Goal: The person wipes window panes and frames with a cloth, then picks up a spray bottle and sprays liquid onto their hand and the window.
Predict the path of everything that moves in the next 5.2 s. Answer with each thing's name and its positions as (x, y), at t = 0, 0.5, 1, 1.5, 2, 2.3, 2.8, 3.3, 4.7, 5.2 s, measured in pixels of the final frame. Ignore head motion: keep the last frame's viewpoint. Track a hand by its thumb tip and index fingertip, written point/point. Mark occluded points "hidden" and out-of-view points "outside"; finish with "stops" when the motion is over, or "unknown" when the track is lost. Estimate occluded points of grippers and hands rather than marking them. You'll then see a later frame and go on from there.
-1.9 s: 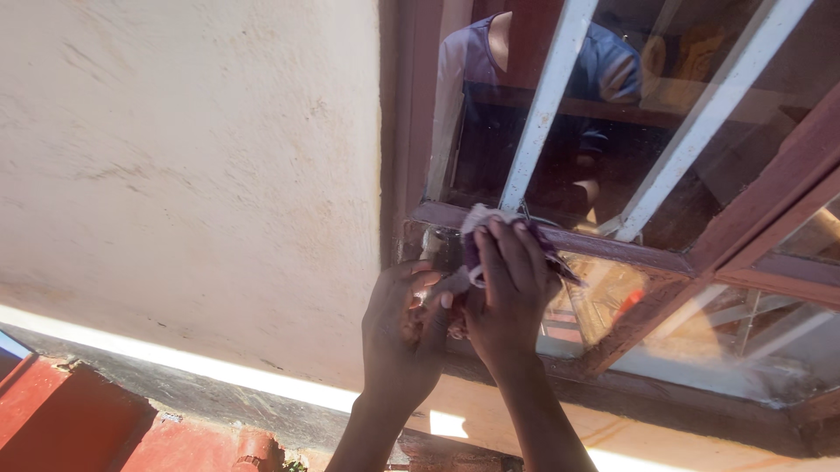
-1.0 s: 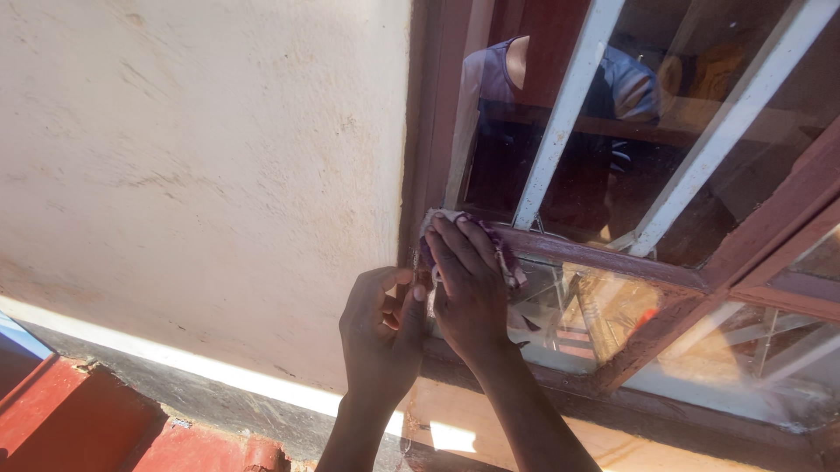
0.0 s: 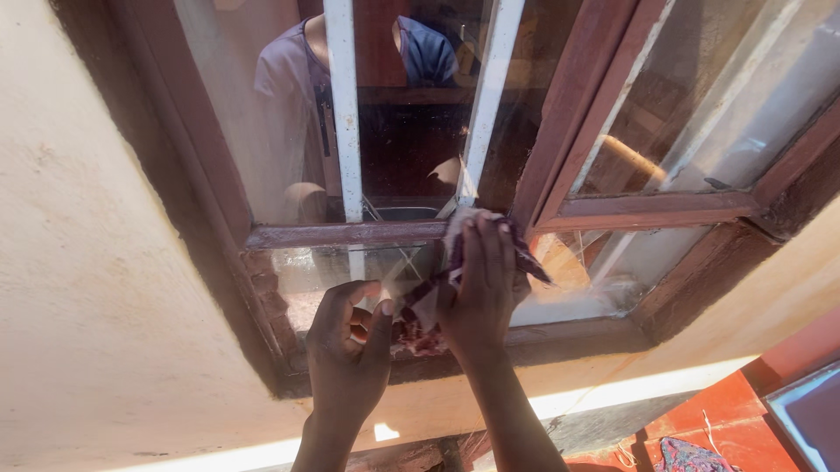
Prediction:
purple and white cloth: (467, 249) (493, 242) (492, 278) (520, 261) (546, 198) (552, 189) (529, 219) (540, 218) (580, 239) (607, 226)
left hand: (389, 307)/(378, 288) (437, 308)/(426, 289) (438, 308)/(429, 290) (448, 306)/(439, 290) (447, 305)/(438, 286) (446, 305)/(436, 285) (475, 291)/(466, 271) (520, 304)/(508, 281) (475, 308)/(469, 289) (471, 284)/(460, 256)
right hand: (449, 260)/(473, 223) (496, 269)/(498, 225) (517, 247)/(508, 215) (547, 237)/(565, 230) (528, 235)/(539, 205) (570, 200)/(567, 172) (533, 242)/(527, 213) (544, 234)/(541, 211) (593, 220)/(604, 202) (622, 220)/(640, 201)

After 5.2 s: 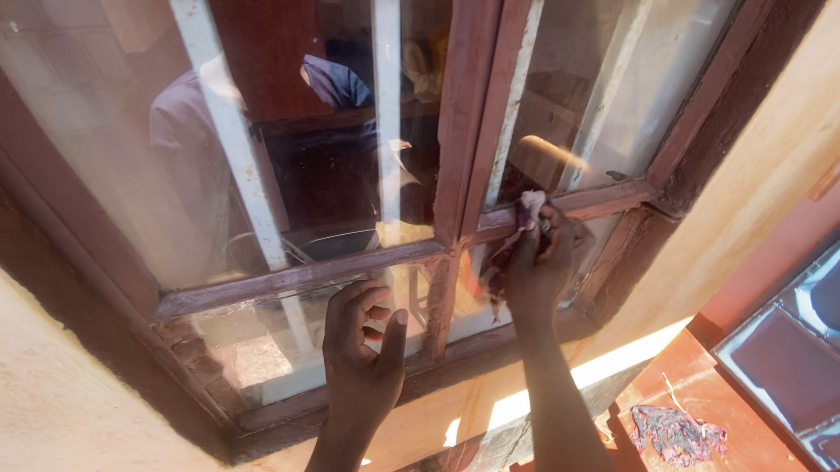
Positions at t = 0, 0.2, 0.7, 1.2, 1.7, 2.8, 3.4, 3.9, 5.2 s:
purple and white cloth: (522, 232) (486, 246) (553, 217) (581, 223) (537, 236) (450, 192) (460, 178) (490, 177) (450, 155)
left hand: (403, 316)/(387, 290) (443, 310)/(422, 275) (523, 294)/(502, 263) (539, 288)/(526, 266) (487, 299)/(478, 275) (418, 321)/(405, 304) (413, 324)/(401, 306) (414, 325)/(401, 305) (401, 310)/(386, 288)
right hand: (535, 224)/(546, 204) (496, 248)/(501, 225) (562, 217)/(567, 201) (600, 207)/(610, 191) (546, 226)/(556, 211) (458, 206)/(451, 182) (474, 183)/(472, 157) (505, 151)/(512, 138) (439, 204)/(441, 160)

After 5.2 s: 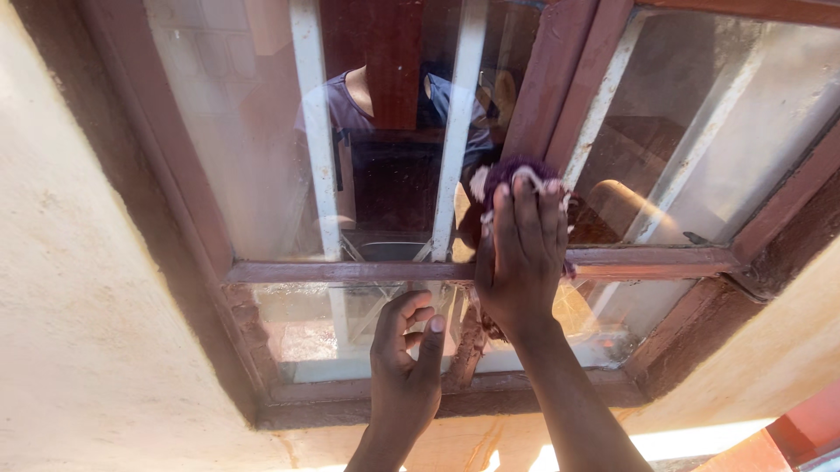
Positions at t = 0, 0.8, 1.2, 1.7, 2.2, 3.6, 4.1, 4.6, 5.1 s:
purple and white cloth: (514, 186) (502, 277) (502, 319) (496, 336) (495, 328) (511, 380) (524, 398) (480, 399) (466, 400)
left hand: (438, 322)/(429, 299) (390, 325)/(415, 319) (383, 337)/(408, 337) (397, 330)/(428, 336) (409, 334)/(439, 343) (511, 414)/(480, 385) (493, 417)/(489, 410) (472, 421)/(465, 392) (465, 417)/(468, 396)
right hand: (495, 231)/(505, 189) (503, 312)/(501, 279) (496, 336)/(507, 322) (496, 330)/(506, 319) (502, 314)/(501, 309) (519, 363)/(522, 357) (547, 374)/(553, 351) (518, 400)/(516, 382) (491, 409)/(486, 395)

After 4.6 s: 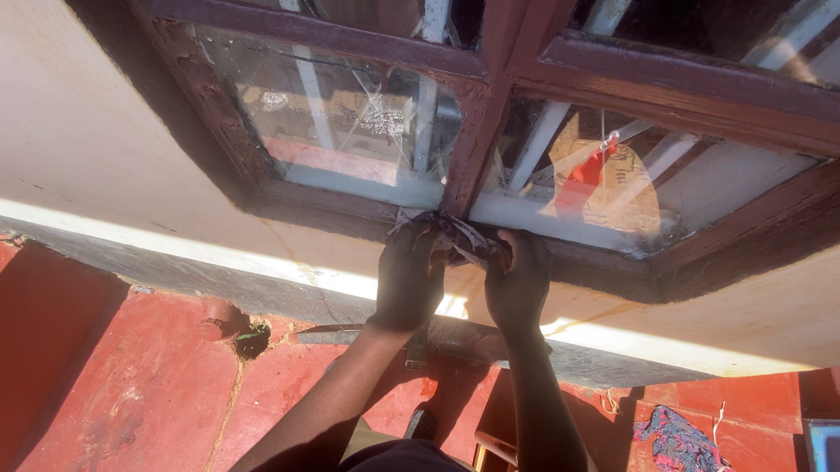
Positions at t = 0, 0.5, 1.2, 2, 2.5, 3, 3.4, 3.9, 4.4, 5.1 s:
purple and white cloth: (457, 239) (446, 238) (429, 222) (411, 223) (345, 212) (349, 211) (347, 208) (287, 204) (244, 194) (295, 211)
left hand: (441, 257)/(440, 226) (437, 253)/(447, 234) (442, 251)/(452, 230) (415, 243)/(419, 229) (336, 225)/(335, 207) (366, 240)/(366, 221) (349, 228)/(350, 213) (287, 223)/(278, 202) (247, 228)/(228, 206) (286, 243)/(279, 236)
right hand: (499, 252)/(503, 234) (470, 255)/(470, 241) (479, 254)/(477, 240) (437, 259)/(434, 233) (356, 258)/(357, 225) (387, 256)/(387, 232) (376, 255)/(374, 230) (320, 247)/(316, 218) (264, 231)/(250, 197) (314, 214)/(312, 202)

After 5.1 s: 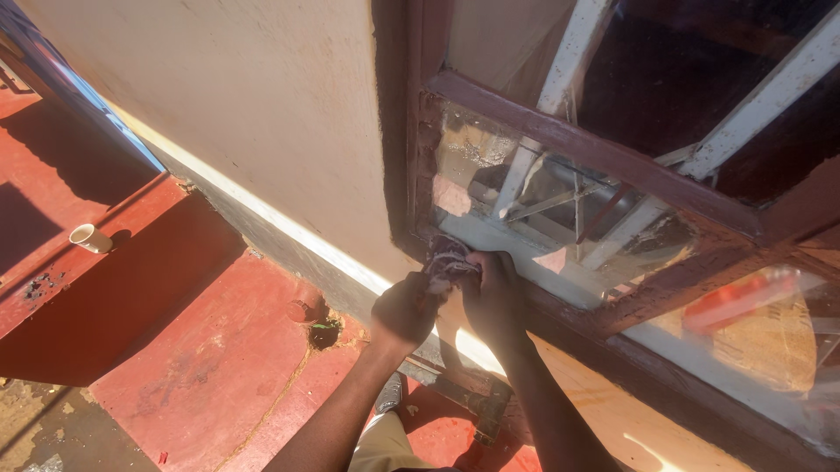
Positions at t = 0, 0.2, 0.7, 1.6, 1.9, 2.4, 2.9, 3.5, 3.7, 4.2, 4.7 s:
purple and white cloth: (449, 262) (454, 272) (428, 274) (416, 252) (422, 246) (406, 235) (401, 250) (403, 264) (400, 256) (405, 257) (388, 214)
left hand: (431, 290)/(426, 280) (450, 311)/(446, 315) (417, 306)/(417, 298) (391, 257)/(389, 248) (381, 255)/(377, 248) (380, 251)/(379, 245) (385, 253)/(381, 243) (386, 261)/(384, 254) (387, 259)/(385, 254) (383, 257)/(380, 251) (367, 246)/(368, 242)
right hand: (467, 273)/(468, 259) (468, 265)/(477, 248) (428, 259)/(440, 251) (405, 270)/(415, 236) (409, 270)/(423, 247) (399, 266)/(394, 243) (391, 262)/(395, 234) (404, 262)/(399, 239) (401, 265)/(400, 231) (405, 249)/(413, 228) (390, 206)/(396, 181)

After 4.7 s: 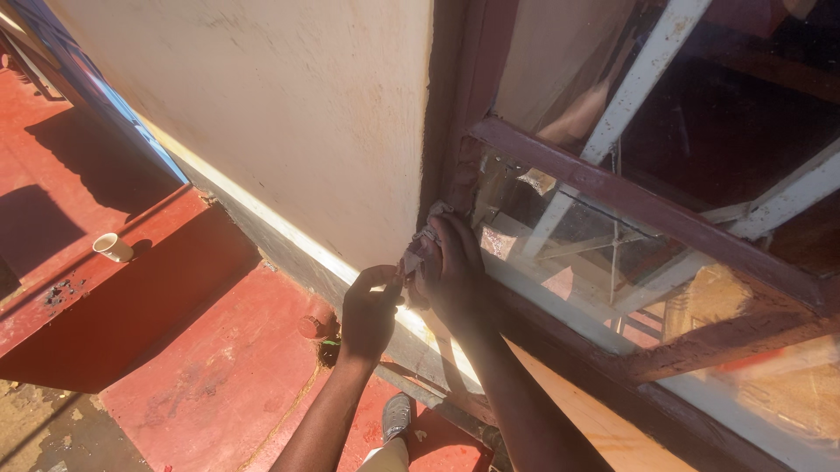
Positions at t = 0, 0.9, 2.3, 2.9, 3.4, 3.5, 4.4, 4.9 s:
purple and white cloth: (424, 248) (431, 266) (430, 278) (428, 297) (444, 299) (452, 305) (436, 279) (442, 276)
right hand: (427, 240)/(434, 216) (423, 277)/(432, 240) (427, 291)/(435, 269) (427, 292)/(431, 276) (443, 301)/(440, 284) (452, 309)/(452, 293) (430, 278)/(445, 261) (446, 257)/(447, 242)

